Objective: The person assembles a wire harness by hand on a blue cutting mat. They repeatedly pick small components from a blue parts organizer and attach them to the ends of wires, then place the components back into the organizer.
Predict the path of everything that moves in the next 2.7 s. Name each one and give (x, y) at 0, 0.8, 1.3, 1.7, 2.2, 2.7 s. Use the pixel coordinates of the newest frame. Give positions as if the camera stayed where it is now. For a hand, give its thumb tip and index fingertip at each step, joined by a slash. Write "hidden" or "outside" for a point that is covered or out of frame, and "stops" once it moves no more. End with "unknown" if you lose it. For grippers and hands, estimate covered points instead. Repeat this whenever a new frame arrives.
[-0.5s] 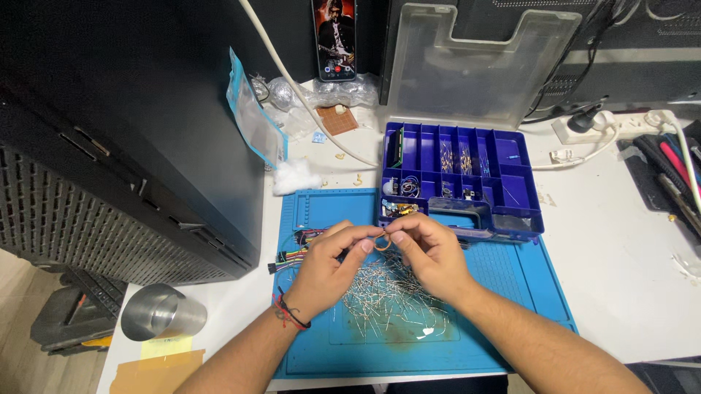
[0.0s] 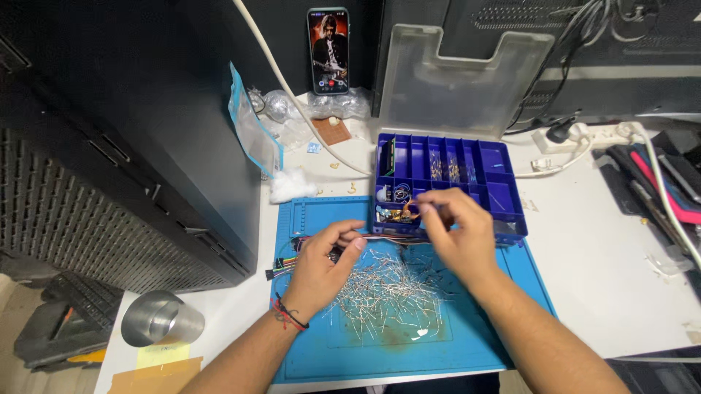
small coiled orange wire: (411, 209) hidden hidden (404, 194) stops
left hand: (361, 241)/(364, 224) (341, 229)/(347, 220) (337, 226)/(344, 218) (341, 231)/(349, 221) (348, 242)/(350, 237) (339, 241)/(342, 241)
right hand: (423, 205)/(414, 200) (408, 197)/(407, 196) (405, 194)/(408, 198) (412, 195)/(412, 193) (381, 234)/(380, 221) (357, 253)/(353, 244)

